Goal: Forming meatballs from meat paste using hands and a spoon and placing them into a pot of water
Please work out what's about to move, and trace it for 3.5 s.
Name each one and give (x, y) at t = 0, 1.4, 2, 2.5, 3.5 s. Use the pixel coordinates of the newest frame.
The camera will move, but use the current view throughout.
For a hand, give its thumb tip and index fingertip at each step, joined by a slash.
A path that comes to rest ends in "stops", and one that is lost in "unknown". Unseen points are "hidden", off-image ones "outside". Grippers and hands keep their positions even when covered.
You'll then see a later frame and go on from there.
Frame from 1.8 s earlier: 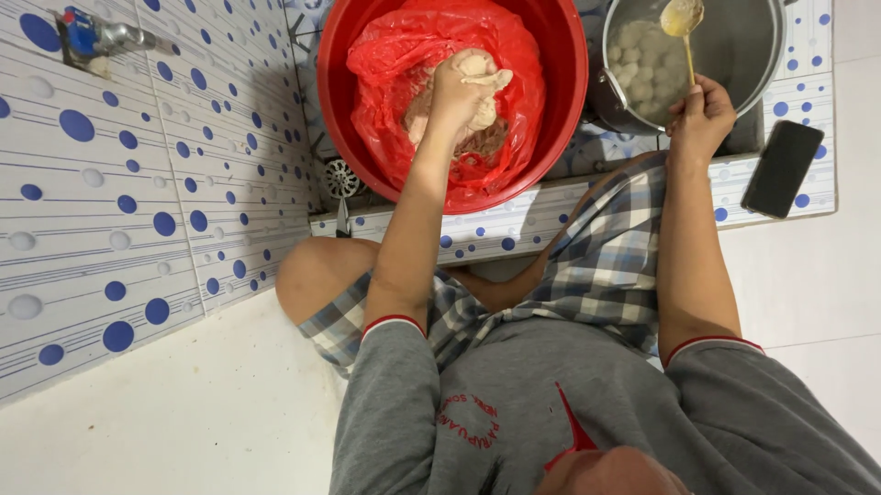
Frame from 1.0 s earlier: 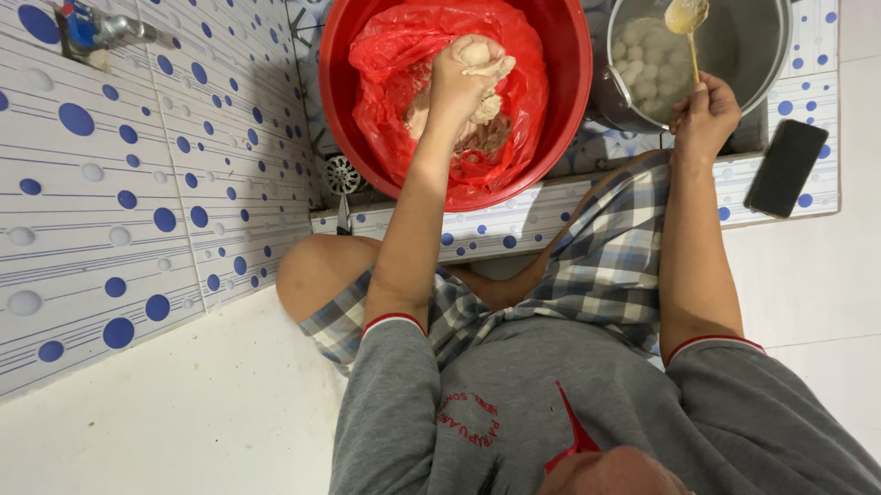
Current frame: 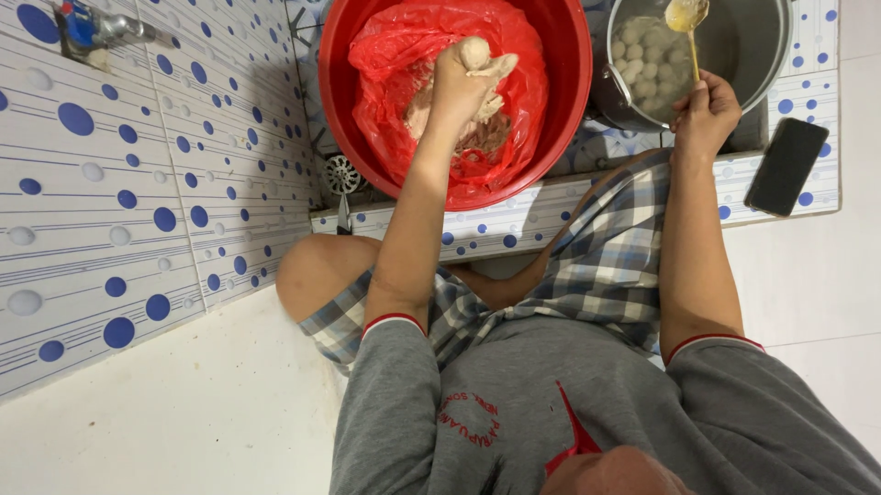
gold metal spoon: (690, 36) (582, 21) (510, 77) (551, 78) (637, 26)
pale meatball: (474, 52) (482, 60) (485, 70) (527, 59) hidden
left hand: (511, 65)/(496, 58) (521, 77)/(508, 59) (506, 83)/(505, 79) (472, 93)/(485, 94) (506, 75)/(483, 80)
right hand: (703, 80)/(694, 73) (624, 78)/(610, 64) (547, 114)/(537, 98) (593, 103)/(583, 103) (675, 66)/(663, 61)

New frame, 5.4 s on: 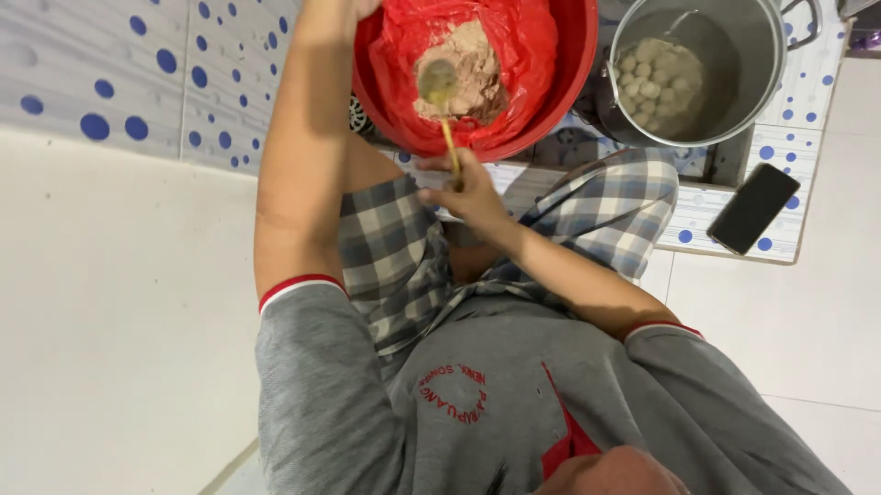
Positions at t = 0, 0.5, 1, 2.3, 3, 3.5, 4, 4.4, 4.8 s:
gold metal spoon: (445, 117) (428, 86) (453, 102) (458, 105) (490, 98) (507, 123) (493, 112) (562, 91) (575, 107)
right hand: (420, 190)/(440, 159) (393, 174)/(428, 157) (447, 146)/(454, 145) (475, 144)/(470, 126) (531, 141)/(518, 113) (548, 144)/(532, 126) (539, 133)/(521, 119) (589, 132)/(578, 118) (594, 153)/(587, 138)

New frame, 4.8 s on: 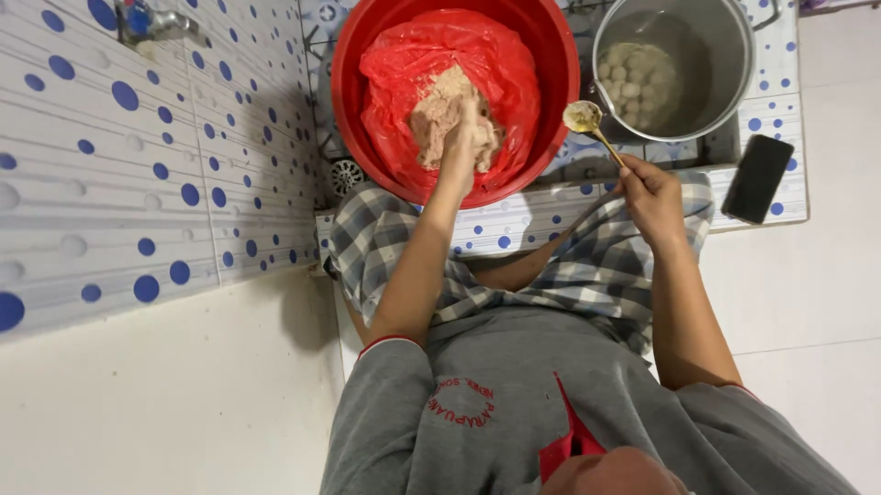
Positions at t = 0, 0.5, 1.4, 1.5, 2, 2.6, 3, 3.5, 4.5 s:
gold metal spoon: (596, 131) (583, 135) (576, 139) (578, 140) (577, 137) (578, 135) (575, 117) (534, 112) (544, 136)
pale meatball: (479, 133) (486, 124) (492, 123) (492, 127) (484, 126) (491, 128) (494, 126) (497, 131) (525, 117)
left hand: (484, 113)/(491, 134) (518, 129)/(505, 129) (516, 132)/(508, 130) (510, 132)/(509, 128) (524, 129)/(507, 134) (525, 136)/(509, 124) (512, 126)/(507, 133) (530, 144)/(516, 131) (491, 149)/(488, 145)
right hand: (624, 171)/(614, 158) (610, 174)/(602, 162) (605, 177)/(595, 166) (606, 178)/(596, 167) (606, 176)/(596, 164) (607, 174)/(597, 161) (608, 158)/(597, 144) (572, 151)/(564, 136) (582, 163)/(570, 154)

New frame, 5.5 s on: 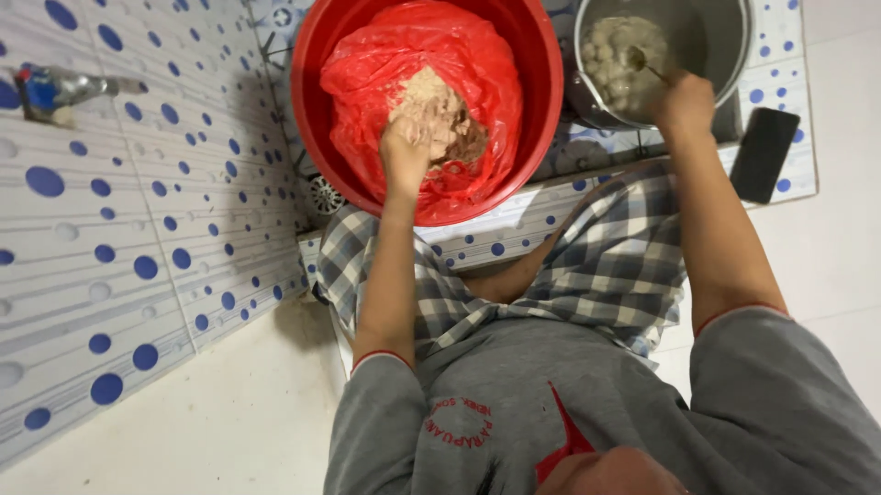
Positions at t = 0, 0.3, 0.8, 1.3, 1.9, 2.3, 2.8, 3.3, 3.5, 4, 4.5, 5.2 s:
gold metal spoon: (647, 67) (669, 72) (691, 62) (693, 68) (687, 71) (691, 73) (704, 70) (685, 74) (686, 72) stops
pale meatball: hidden hidden hidden hidden hidden hidden hidden (409, 116) (410, 115) (417, 119) (416, 114) (433, 116)
left hand: (426, 127)/(416, 123) (421, 146)/(435, 131) (448, 148)/(457, 139) (442, 170)/(444, 162) (437, 189)/(436, 171) (435, 177)/(431, 162) (438, 102)/(436, 106) (433, 106)/(420, 104) (452, 106)/(432, 114) (441, 106)/(435, 103) (456, 110)/(444, 101) (468, 119)/(451, 111)
right hand: (666, 90)/(661, 80) (687, 111)/(679, 96) (702, 106)/(693, 92) (701, 109)/(696, 94) (697, 113)/(692, 99) (697, 117)/(692, 101) (707, 114)/(701, 100) (694, 114)/(690, 100) stops

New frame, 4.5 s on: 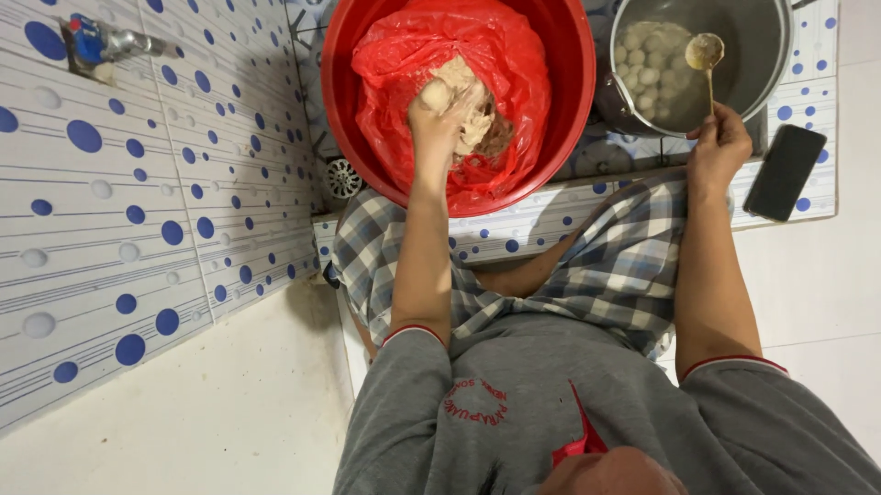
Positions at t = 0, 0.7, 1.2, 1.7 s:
pale meatball: (435, 96) (452, 100) (456, 92) (458, 86)

